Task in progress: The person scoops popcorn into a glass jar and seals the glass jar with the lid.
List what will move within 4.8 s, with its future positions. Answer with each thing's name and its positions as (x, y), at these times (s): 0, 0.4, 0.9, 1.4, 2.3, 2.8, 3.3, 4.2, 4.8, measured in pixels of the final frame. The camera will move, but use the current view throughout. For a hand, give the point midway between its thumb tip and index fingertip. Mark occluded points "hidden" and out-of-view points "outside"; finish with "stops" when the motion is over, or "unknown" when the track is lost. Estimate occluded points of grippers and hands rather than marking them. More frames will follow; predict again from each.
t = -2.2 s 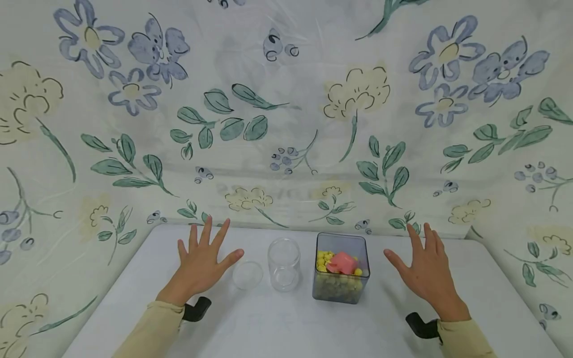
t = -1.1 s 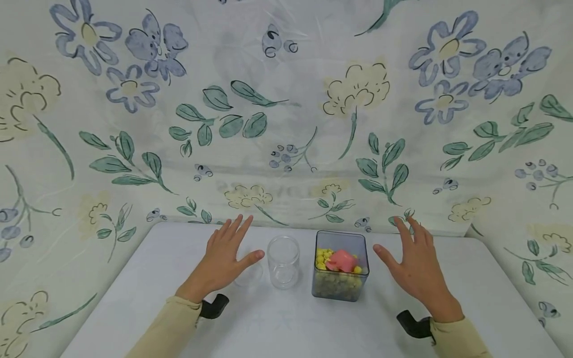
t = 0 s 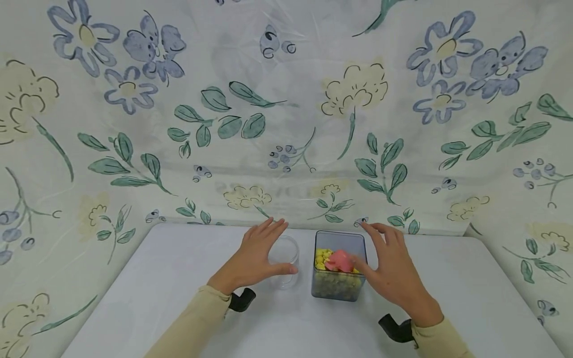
pink plastic scoop: (340, 261) (340, 261) (340, 261) (342, 263) (352, 245) (353, 246) (355, 245) (356, 251) (355, 252)
left hand: (278, 243) (290, 246) (299, 251) (307, 254) (302, 249) (276, 250) (272, 251) stops
right hand: (340, 239) (323, 251) (312, 263) (315, 263) (332, 246) (339, 240) (348, 233) (356, 243) (354, 242)

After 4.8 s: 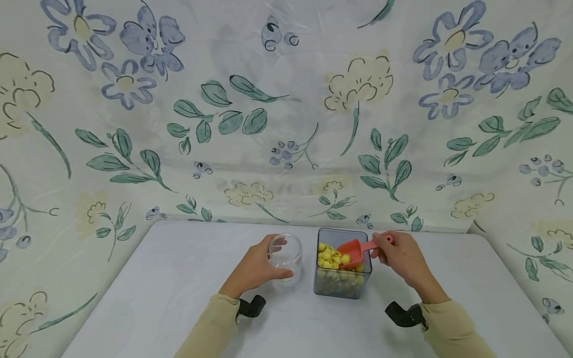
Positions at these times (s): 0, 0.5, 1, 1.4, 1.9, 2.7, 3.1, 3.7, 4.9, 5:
pink plastic scoop: (358, 251) (357, 249) (356, 248) (357, 250) (355, 251) (353, 249) (355, 247) (359, 241) (337, 228) (334, 228)
right hand: (357, 240) (356, 240) (355, 238) (357, 239) (355, 240) (355, 239) (360, 238) (366, 234) (346, 222) (343, 222)

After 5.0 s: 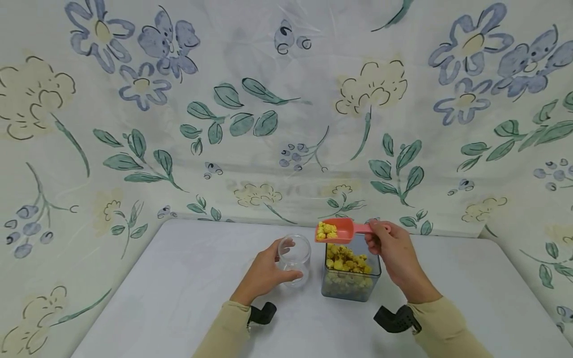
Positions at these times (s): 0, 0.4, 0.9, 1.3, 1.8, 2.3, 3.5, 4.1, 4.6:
pink plastic scoop: (343, 231) (334, 231) (325, 231) (322, 234) (318, 236) (319, 235) (354, 232) (361, 238) (361, 243)
right hand: (352, 225) (343, 224) (332, 223) (327, 226) (320, 228) (323, 227) (360, 225) (362, 229) (356, 238)

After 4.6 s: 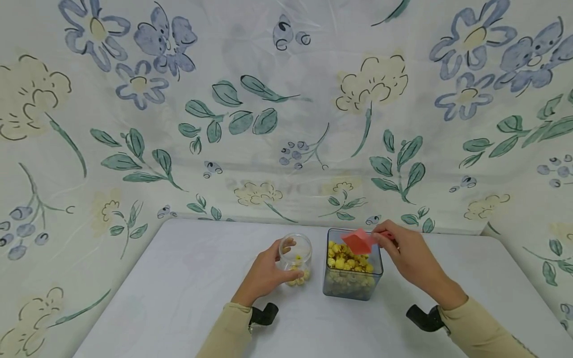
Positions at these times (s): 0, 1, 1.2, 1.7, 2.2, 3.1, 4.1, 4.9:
right hand: (357, 237) (353, 242) (352, 242) (353, 241) (346, 246) (361, 236) (360, 238) (353, 236)

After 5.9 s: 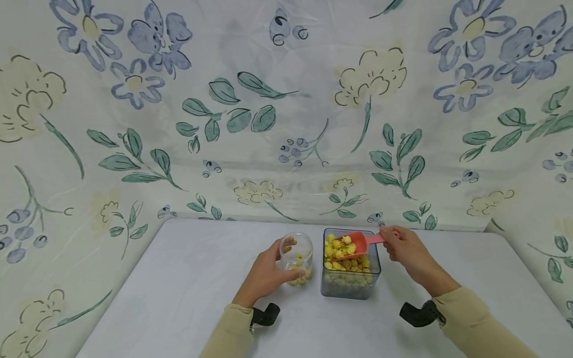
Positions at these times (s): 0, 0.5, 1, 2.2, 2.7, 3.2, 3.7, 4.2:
pink plastic scoop: (359, 243) (361, 242) (363, 240) (356, 232) (349, 229) (342, 226) (336, 227) (332, 227)
right hand: (363, 232) (366, 232) (369, 230) (366, 225) (361, 223) (352, 219) (348, 219) (343, 219)

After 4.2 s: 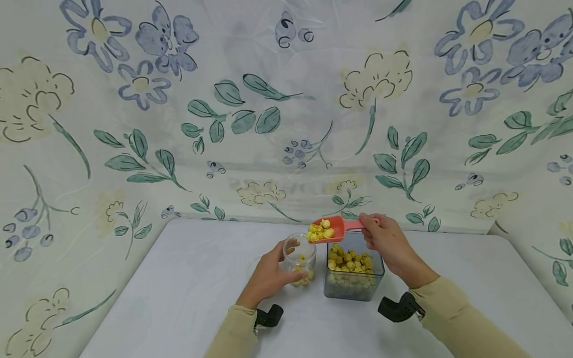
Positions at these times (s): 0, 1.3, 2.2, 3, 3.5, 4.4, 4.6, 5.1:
pink plastic scoop: (336, 229) (324, 231) (326, 230) (345, 224) (353, 227) (361, 235) (364, 237) (367, 240)
right hand: (346, 221) (330, 220) (331, 217) (353, 215) (361, 217) (368, 225) (371, 229) (373, 231)

